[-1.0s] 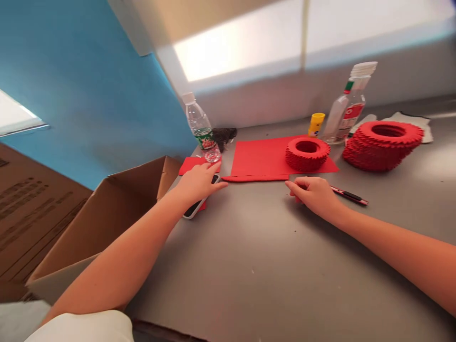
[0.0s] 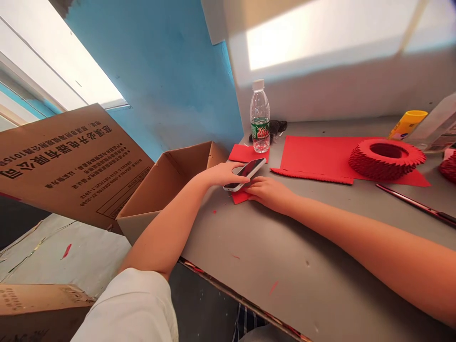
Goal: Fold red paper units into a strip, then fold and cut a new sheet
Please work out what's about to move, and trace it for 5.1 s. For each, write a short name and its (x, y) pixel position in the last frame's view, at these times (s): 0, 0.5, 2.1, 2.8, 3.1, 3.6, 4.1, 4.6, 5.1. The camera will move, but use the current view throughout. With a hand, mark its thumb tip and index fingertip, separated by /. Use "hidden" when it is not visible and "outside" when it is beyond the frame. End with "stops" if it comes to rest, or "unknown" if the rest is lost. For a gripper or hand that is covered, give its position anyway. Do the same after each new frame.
smartphone in white case: (247, 172) (254, 178) stops
small stack of red paper rectangles: (241, 196) (272, 204) (261, 200) (263, 197) stops
small red folding paper piece: hidden hidden hidden (294, 197) (327, 206) (345, 200) stops
left hand: (250, 180)/(245, 165) (257, 191)/(252, 174) (255, 192)/(248, 170) (274, 184)/(271, 192) (327, 201)/(326, 202) (349, 205)/(347, 194) (343, 205)/(344, 202) stops
right hand: (250, 197)/(243, 195) (291, 206)/(286, 212) (282, 190)/(278, 197) (315, 200)/(303, 199) (343, 213)/(338, 214) (350, 201)/(347, 192) (348, 204)/(348, 207) stops

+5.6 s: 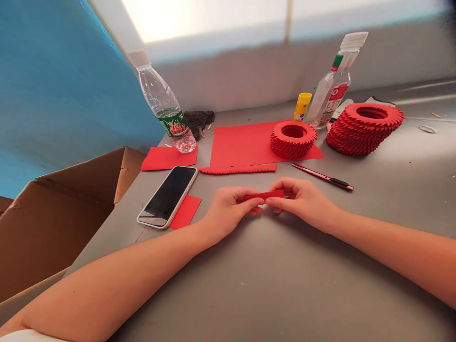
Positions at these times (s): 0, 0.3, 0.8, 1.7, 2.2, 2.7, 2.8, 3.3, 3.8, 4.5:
small red folding paper piece: (266, 195) (266, 195) (267, 194) (255, 178) (260, 189) (265, 205) (267, 204) (267, 199) stops
left hand: (264, 200)/(267, 199) (264, 201)/(267, 199) (265, 200)/(266, 198) (250, 179)/(243, 164) (259, 191)/(251, 168) (265, 213)/(268, 180) (265, 209)/(267, 177) (264, 201)/(266, 176) (263, 206)/(271, 180) (267, 194)/(265, 180)
right hand: (268, 200)/(270, 198) (269, 199)/(270, 194) (270, 201)/(265, 189) (272, 192)/(275, 191) (277, 198)/(267, 201) (269, 206)/(265, 208) (269, 202)/(266, 203) (270, 197)/(265, 192) (270, 198)/(268, 201) (270, 200)/(271, 202)

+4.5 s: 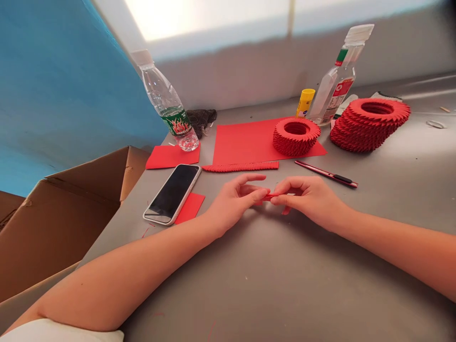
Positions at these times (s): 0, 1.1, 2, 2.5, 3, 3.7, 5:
small red folding paper piece: (270, 197) (261, 208) (263, 209) (265, 208) (270, 209) (268, 209) (274, 211)
left hand: (270, 191)/(268, 178) (257, 203)/(257, 206) (256, 202)/(258, 207) (266, 206)/(258, 209) (264, 207)/(264, 202) (266, 205)/(258, 208) (264, 215)/(267, 217)
right hand: (273, 197)/(274, 199) (274, 208)/(272, 213) (279, 213)/(272, 218) (280, 217)/(277, 222) (285, 200)/(277, 205) (274, 207)/(282, 209) (274, 209)/(270, 206)

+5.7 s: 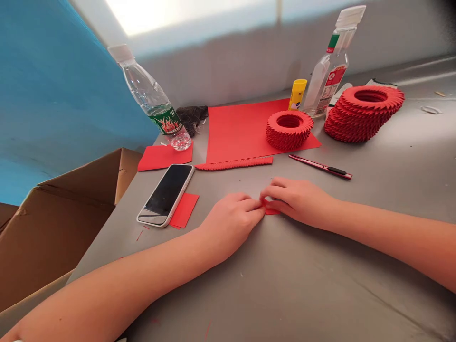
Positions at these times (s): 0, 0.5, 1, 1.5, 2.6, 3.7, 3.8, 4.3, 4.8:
small red folding paper piece: (269, 207) (270, 208) (270, 207) (271, 206) (270, 208) (270, 207) (269, 208) (266, 204) (255, 193)
left hand: (259, 212)/(264, 214) (258, 213)/(262, 217) (259, 212)/(263, 215) (259, 213)/(262, 216) (261, 213)/(262, 216) (248, 214)/(262, 214) (247, 216)/(261, 216) (274, 227)/(274, 186) (265, 197)/(258, 169)
right hand: (268, 204)/(265, 202) (269, 204)/(262, 196) (269, 205)/(264, 197) (269, 192)/(266, 197) (273, 203)/(274, 208) (273, 203)/(265, 206) (273, 204)/(265, 207) (272, 199)/(270, 205) (267, 191)/(267, 198)

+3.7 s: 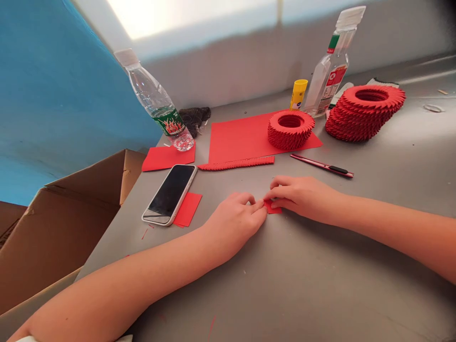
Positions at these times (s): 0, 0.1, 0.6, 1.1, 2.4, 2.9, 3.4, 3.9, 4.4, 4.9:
small red folding paper piece: (272, 206) (272, 206) (268, 202) (257, 191) (257, 191) (255, 190) (258, 191) (255, 191) (255, 197) (263, 203)
left hand: (251, 212)/(264, 212) (249, 215)/(263, 215) (276, 224)/(276, 185) (268, 196)/(260, 168) (265, 194)/(255, 170) (263, 191)/(258, 171) (266, 194)/(262, 176) (266, 195)/(262, 175) (265, 201)/(262, 185) (273, 212)/(272, 179)
right hand: (275, 202)/(267, 205) (275, 202)/(267, 206) (275, 198)/(272, 203) (269, 189)/(270, 196) (276, 194)/(268, 197) (272, 202)/(267, 206) (265, 204)/(272, 201) (267, 201)/(271, 195) (268, 208)/(268, 200) (270, 198)/(265, 203)

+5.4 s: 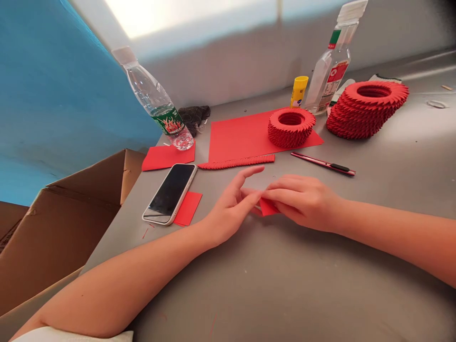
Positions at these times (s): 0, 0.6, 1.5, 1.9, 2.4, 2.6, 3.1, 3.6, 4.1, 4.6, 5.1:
small red folding paper piece: (268, 206) (265, 197) (263, 199) (262, 201) (263, 197) (262, 193) (264, 191) (262, 199) (261, 194) (264, 190) (264, 188)
left hand: (266, 195)/(266, 170) (262, 196)/(266, 181) (262, 194)/(259, 191) (263, 191)/(260, 180) (265, 193)/(268, 193) (263, 189)/(264, 190) (261, 191)/(261, 192) (265, 194)/(262, 195) (265, 193)/(263, 181) (266, 195)/(265, 186) (261, 192)/(261, 185)
right hand: (276, 201)/(265, 206) (270, 193)/(269, 196) (271, 197)/(267, 203) (272, 201)/(267, 207) (269, 194)/(268, 200) (270, 192)/(268, 197) (270, 191)/(267, 193) (273, 194)/(264, 198) (271, 197)/(266, 199) (271, 192)/(268, 194) (272, 190)/(268, 193)

